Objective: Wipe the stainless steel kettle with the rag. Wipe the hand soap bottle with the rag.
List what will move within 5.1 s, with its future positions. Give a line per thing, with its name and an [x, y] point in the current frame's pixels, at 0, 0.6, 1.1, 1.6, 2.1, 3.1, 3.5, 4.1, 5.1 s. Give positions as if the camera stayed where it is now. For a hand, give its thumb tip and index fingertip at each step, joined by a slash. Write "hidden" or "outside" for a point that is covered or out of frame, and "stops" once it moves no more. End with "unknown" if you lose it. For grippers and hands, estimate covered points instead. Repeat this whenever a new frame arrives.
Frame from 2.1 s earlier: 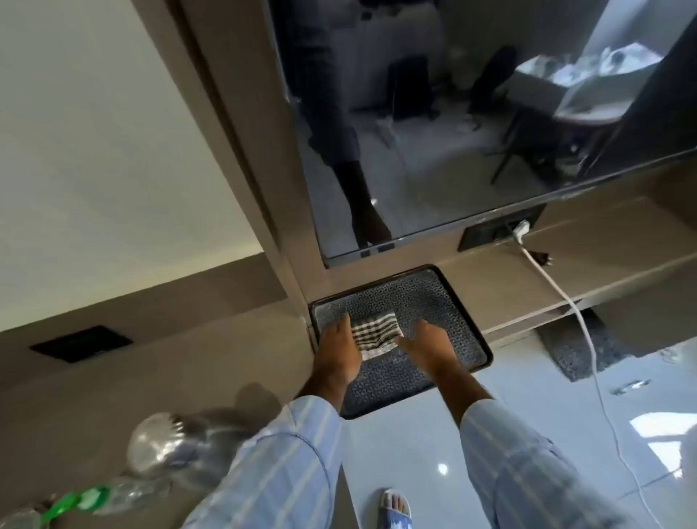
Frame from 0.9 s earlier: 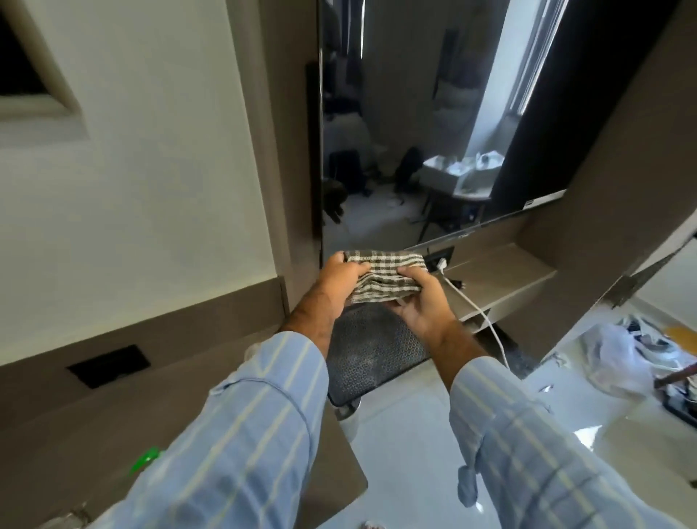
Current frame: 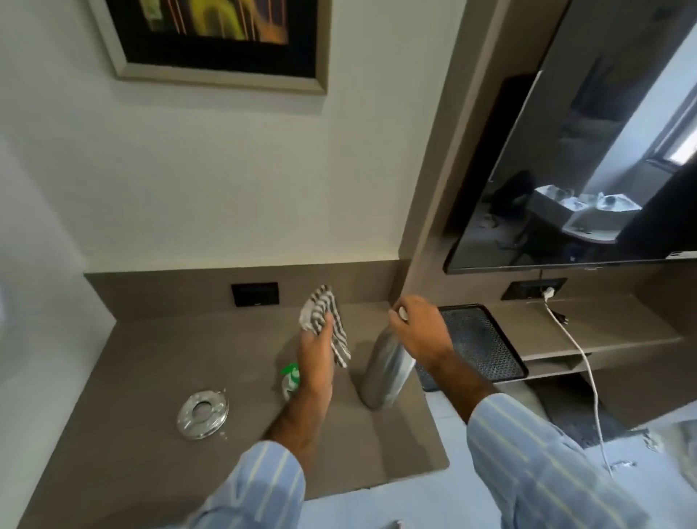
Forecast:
checkered rag: [326, 321] [364, 331] [379, 316] [369, 372] [372, 374] [273, 287] [298, 349] [273, 349] [266, 330]
hand soap bottle with green pump: [291, 384] [291, 384] [291, 384] [291, 384] [291, 384] [291, 384] [301, 383] [310, 380] [295, 361]
left hand: [332, 318]/[325, 309] [373, 331]/[376, 322] [384, 321]/[389, 309] [384, 372]/[365, 353] [389, 374]/[369, 355] [272, 279]/[283, 282] [294, 363]/[296, 346] [262, 359]/[266, 344] [289, 335]/[289, 338]
right hand: [391, 310]/[399, 320] [396, 305]/[387, 302] [397, 304]/[394, 286] [397, 305]/[392, 291] [395, 305]/[390, 292] [335, 349]/[335, 319] [286, 402]/[296, 387] [300, 389]/[310, 378] [281, 357]/[296, 331]

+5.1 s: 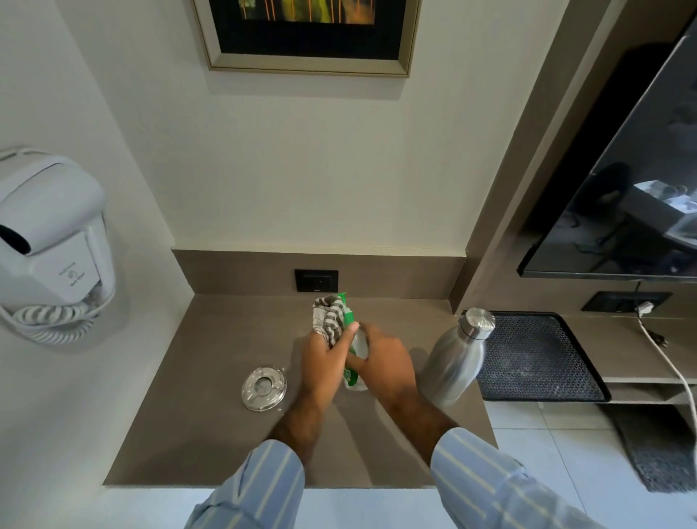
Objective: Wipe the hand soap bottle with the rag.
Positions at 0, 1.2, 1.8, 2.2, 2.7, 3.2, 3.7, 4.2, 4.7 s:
checkered rag: [329, 317] [338, 315] [329, 295] [335, 293] [317, 345] [339, 345] [343, 415] [317, 434] [332, 388]
hand soap bottle with green pump: [355, 351] [362, 323] [357, 317] [368, 305] [379, 302] [388, 337] [382, 343] [366, 369] [353, 369]
left hand: [351, 325]/[350, 327] [342, 329]/[347, 311] [341, 298]/[345, 296] [349, 291]/[356, 292] [316, 319]/[315, 328] [346, 359]/[348, 349] [334, 444]/[348, 431] [304, 411]/[316, 417] [318, 378]/[336, 374]
right hand: [342, 346]/[357, 321] [342, 344]/[364, 324] [346, 339]/[363, 309] [355, 324]/[372, 288] [361, 329]/[387, 303] [376, 359]/[390, 336] [374, 366]/[378, 344] [362, 386]/[366, 362] [358, 391]/[345, 368]

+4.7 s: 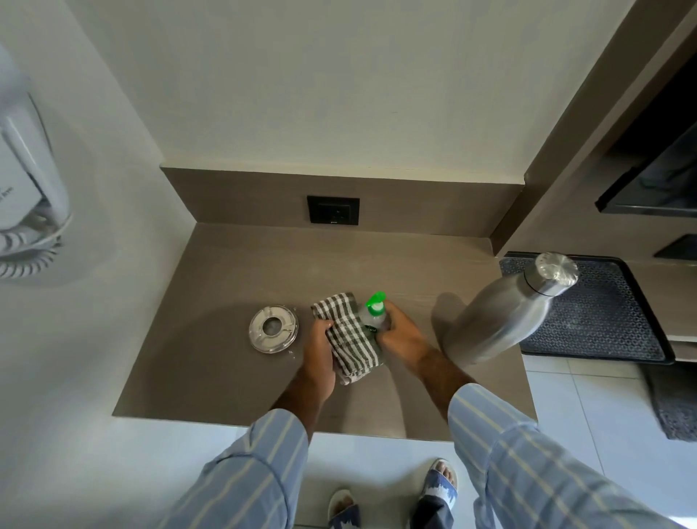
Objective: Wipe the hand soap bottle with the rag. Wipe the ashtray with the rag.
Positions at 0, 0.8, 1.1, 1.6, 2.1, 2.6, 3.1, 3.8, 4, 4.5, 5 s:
checkered rag: [347, 336] [230, 315] [252, 331] [249, 328] [249, 289] [239, 263] [259, 286] [279, 295] [299, 328] [242, 379] [250, 334]
round steel ashtray: [273, 328] [273, 328] [273, 328] [262, 318] [242, 268] [249, 279] [265, 259] [317, 234] [311, 233] [283, 243] [277, 259]
left hand: [332, 325]/[353, 321] [220, 317]/[219, 311] [251, 319]/[250, 321] [240, 311]/[248, 311] [246, 309]/[251, 295] [242, 293]/[247, 282] [258, 315]/[262, 300] [290, 315]/[289, 304] [296, 357]/[306, 339] [224, 391]/[230, 378] [232, 314]/[234, 312]
right hand: [378, 341]/[364, 314] [330, 368]/[327, 384] [289, 317]/[285, 322] [261, 299]/[251, 309] [269, 255]/[231, 278] [258, 249]/[230, 271] [273, 237]/[241, 262] [330, 206]/[311, 221] [322, 204]/[301, 219] [292, 212]/[275, 229] [283, 230]/[268, 246]

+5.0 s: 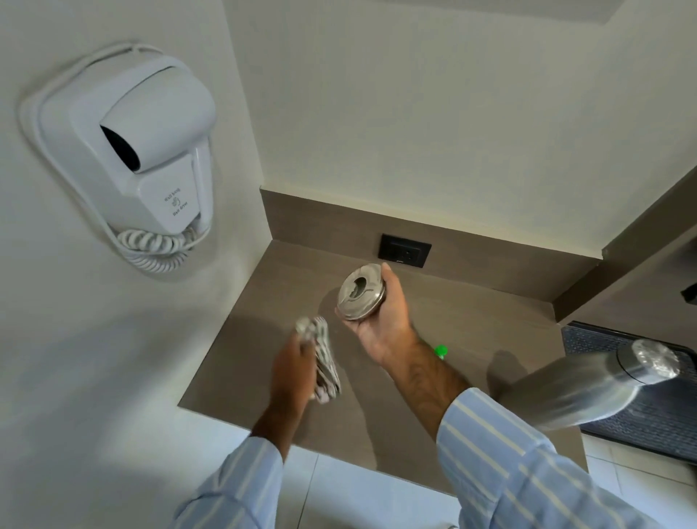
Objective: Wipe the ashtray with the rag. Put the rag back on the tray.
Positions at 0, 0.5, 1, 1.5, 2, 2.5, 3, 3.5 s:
checkered rag: [320, 356] [346, 312] [282, 351] [276, 336] [421, 202] outside outside [623, 391]
round steel ashtray: [360, 291] [353, 291] [328, 340] [324, 349] [323, 344] [323, 344] [323, 344] hidden
left hand: [309, 335]/[308, 332] [339, 330]/[345, 310] [276, 357]/[279, 348] [272, 337]/[273, 328] [410, 225]/[419, 206] outside outside/[683, 367] [605, 387]/[594, 385]
right hand: [377, 268]/[354, 278] [363, 276]/[328, 290] [334, 328]/[332, 339] [328, 334]/[344, 341] [430, 200]/[414, 205] outside outside [661, 407]/[657, 411]

